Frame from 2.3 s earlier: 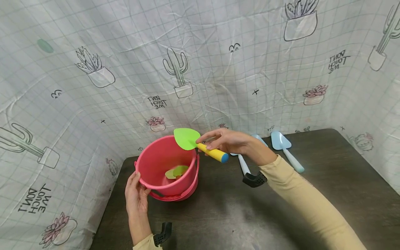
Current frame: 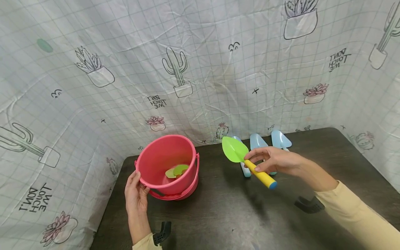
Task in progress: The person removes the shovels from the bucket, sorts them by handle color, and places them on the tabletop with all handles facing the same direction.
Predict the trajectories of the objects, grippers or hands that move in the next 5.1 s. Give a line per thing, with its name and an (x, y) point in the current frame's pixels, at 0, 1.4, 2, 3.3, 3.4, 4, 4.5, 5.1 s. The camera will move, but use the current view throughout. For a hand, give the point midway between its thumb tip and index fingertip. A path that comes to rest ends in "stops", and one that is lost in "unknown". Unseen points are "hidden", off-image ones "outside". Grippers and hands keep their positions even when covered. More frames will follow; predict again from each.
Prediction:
green shovel with yellow handle: (247, 162) (273, 191) (272, 197) (270, 213) (269, 214) (267, 214) stops
right hand: (256, 165) (279, 192) (280, 199) (276, 214) (275, 214) (272, 216) (273, 216) (269, 198)

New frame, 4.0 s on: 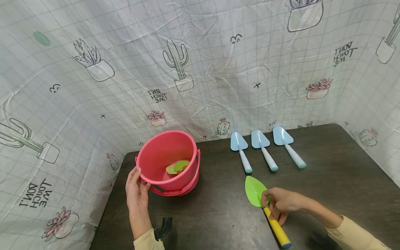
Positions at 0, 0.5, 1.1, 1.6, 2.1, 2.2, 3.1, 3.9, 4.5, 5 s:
right hand: (272, 212) (273, 211) (269, 194) (259, 182) (253, 167) (252, 165) (230, 154) (209, 152) (198, 149) (185, 148)

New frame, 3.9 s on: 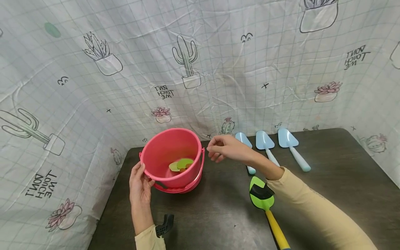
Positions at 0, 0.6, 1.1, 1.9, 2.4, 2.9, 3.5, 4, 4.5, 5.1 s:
right hand: (215, 150) (204, 148) (191, 146) (178, 154) (175, 160) (177, 165) (182, 163) (187, 163) unknown

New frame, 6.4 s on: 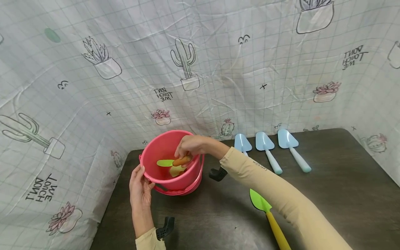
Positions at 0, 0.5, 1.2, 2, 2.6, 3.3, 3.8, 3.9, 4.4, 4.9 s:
green shovel with wooden handle: (174, 162) (171, 161) (172, 158) (179, 149) (190, 142) (210, 140) (222, 140) (226, 140) (240, 143) (256, 144)
right hand: (185, 157) (183, 156) (185, 155) (194, 148) (205, 142) (225, 141) (238, 141) (241, 142) (257, 144) (271, 146)

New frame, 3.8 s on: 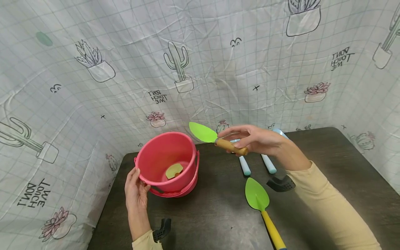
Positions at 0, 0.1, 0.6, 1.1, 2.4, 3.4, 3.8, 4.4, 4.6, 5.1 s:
green shovel with wooden handle: (217, 141) (220, 141) (236, 143) (252, 143) (285, 176) (294, 194) (295, 198) (294, 200) (292, 200) (291, 195)
right hand: (232, 142) (235, 142) (250, 144) (265, 146) (296, 178) (307, 200) (309, 205) (306, 207) (305, 208) (304, 202)

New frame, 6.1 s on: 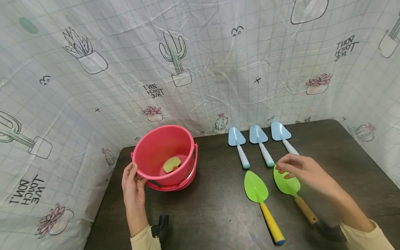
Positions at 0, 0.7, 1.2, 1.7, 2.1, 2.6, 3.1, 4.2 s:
right hand: (283, 165) (250, 159) (223, 157) (196, 150) (185, 144) (175, 148) (174, 157) (180, 163)

